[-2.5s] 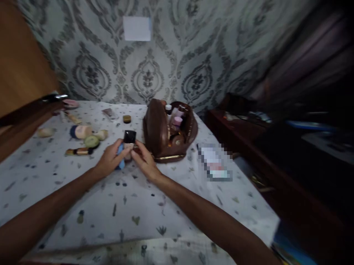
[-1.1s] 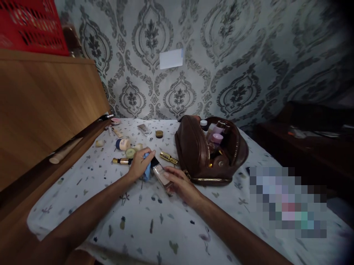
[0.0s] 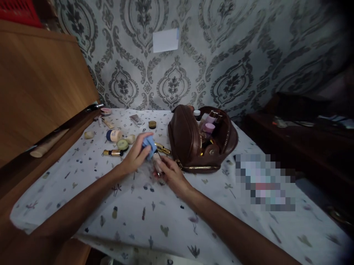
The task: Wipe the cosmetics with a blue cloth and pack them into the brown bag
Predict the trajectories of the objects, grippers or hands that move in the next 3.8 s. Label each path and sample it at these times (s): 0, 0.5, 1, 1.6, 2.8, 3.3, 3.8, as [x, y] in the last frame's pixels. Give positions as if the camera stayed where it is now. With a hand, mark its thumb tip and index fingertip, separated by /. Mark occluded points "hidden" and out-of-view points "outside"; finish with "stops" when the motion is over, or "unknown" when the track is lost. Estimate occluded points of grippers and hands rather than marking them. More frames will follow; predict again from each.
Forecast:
blue cloth: [149, 146] [146, 147] [149, 152] [144, 150] [145, 152] [151, 155] [146, 156]
left hand: [149, 144]/[152, 135] [151, 144]/[152, 141] [154, 149]/[157, 141] [150, 144]/[151, 139] [151, 143]/[151, 145] [156, 149]/[159, 140] [151, 143]/[154, 140]
right hand: [156, 159]/[154, 160] [149, 168]/[151, 161] [159, 156]/[156, 153] [156, 162]/[151, 163] [158, 160]/[153, 162] [153, 166]/[161, 155] [155, 162]/[155, 162]

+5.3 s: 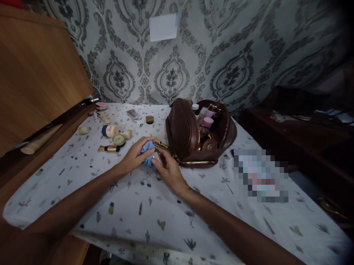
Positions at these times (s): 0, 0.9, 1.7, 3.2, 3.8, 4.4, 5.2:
blue cloth: [148, 152] [140, 149] [156, 159] [144, 149] [162, 167] [165, 169] [156, 169]
foundation bottle with black cap: [157, 157] [154, 153] [158, 148] [159, 155] [158, 151] [160, 151] [166, 150]
left hand: [155, 148]/[157, 139] [139, 130]/[140, 129] [156, 155]/[162, 153] [150, 143]/[149, 144] [161, 166]/[164, 166] [162, 170]/[165, 169] [164, 165]/[160, 161]
right hand: [152, 158]/[153, 148] [155, 153]/[151, 150] [161, 148]/[159, 148] [160, 147]/[159, 149] [162, 146]/[160, 152] [162, 146]/[160, 153] [169, 141]/[157, 146]

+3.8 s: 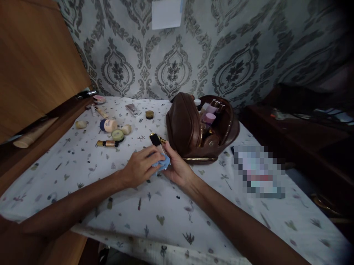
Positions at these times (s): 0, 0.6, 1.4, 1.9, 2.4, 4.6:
blue cloth: [163, 163] [166, 166] [156, 165] [152, 166] [195, 184] hidden
foundation bottle with black cap: [158, 146] [161, 147] [167, 146] [175, 140] [260, 168] hidden
left hand: [162, 162]/[165, 162] [163, 166]/[165, 165] [164, 161]/[161, 157] [165, 155]/[162, 154] [204, 145]/[206, 168] [193, 137]/[202, 127]
right hand: [163, 142]/[161, 148] [162, 142]/[160, 148] [170, 137]/[158, 142] [172, 145]/[172, 128] [236, 173]/[262, 154] [196, 119]/[186, 118]

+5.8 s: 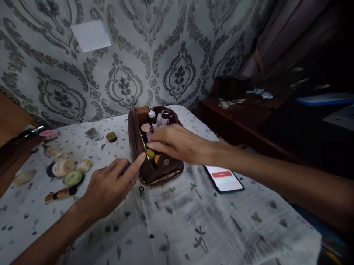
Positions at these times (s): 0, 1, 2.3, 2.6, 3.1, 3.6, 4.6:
blue cloth: hidden hidden hidden [96, 185] [108, 195] [94, 201] [102, 203]
small cream-yellow jar: [84, 166] [84, 166] hidden hidden [118, 179] [117, 185] [122, 185]
left hand: [135, 170]/[145, 155] [122, 177]/[132, 161] [93, 167]/[94, 166] [102, 170]/[101, 171] [116, 179]/[111, 184] [96, 170]/[100, 172] [107, 202]/[114, 187]
right hand: [150, 146]/[155, 150] [159, 180]/[142, 176] [104, 204]/[108, 197] [108, 199]/[113, 183] [114, 198]/[114, 188] [106, 208]/[111, 186] [104, 205]/[119, 189]

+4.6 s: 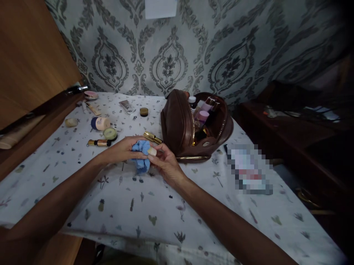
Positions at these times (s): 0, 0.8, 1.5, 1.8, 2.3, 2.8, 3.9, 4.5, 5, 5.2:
blue cloth: [142, 156] [136, 152] [135, 154] [136, 155] [136, 156] [137, 153] [144, 152] [142, 151] [139, 152] [139, 149]
left hand: [148, 156]/[151, 148] [140, 146]/[150, 138] [147, 154]/[150, 145] [148, 156]/[152, 144] [148, 155]/[154, 145] [148, 150]/[147, 134] [150, 153]/[156, 146] [154, 155]/[156, 141] [154, 154]/[154, 145] [151, 148]/[150, 139]
right hand: [148, 156]/[155, 152] [149, 155]/[152, 146] [152, 152]/[151, 149] [158, 145]/[149, 153] [155, 148]/[151, 150] [155, 148]/[152, 151] [154, 150]/[152, 145] [153, 151]/[154, 148] [154, 149]/[151, 152] [153, 152]/[150, 147]

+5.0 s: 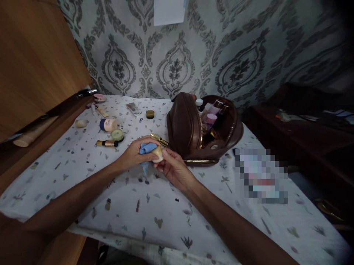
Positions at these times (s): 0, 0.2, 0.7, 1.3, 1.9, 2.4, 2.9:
blue cloth: [147, 153] [146, 150] [152, 152] [175, 155] [200, 164] [200, 159] [202, 161]
small cream-yellow jar: [158, 155] [157, 154] [162, 153] [211, 140] [231, 124] hidden hidden
left hand: [162, 156]/[161, 146] [158, 150]/[157, 140] [164, 163]/[163, 145] [187, 154]/[184, 135] [194, 163]/[209, 154] [189, 160]/[210, 153] [194, 159]/[210, 154]
right hand: [162, 151]/[158, 153] [160, 153]/[157, 148] [162, 153]/[163, 149] [218, 146]/[216, 137] [232, 131]/[233, 120] [210, 145]/[209, 143] [201, 147]/[201, 148]

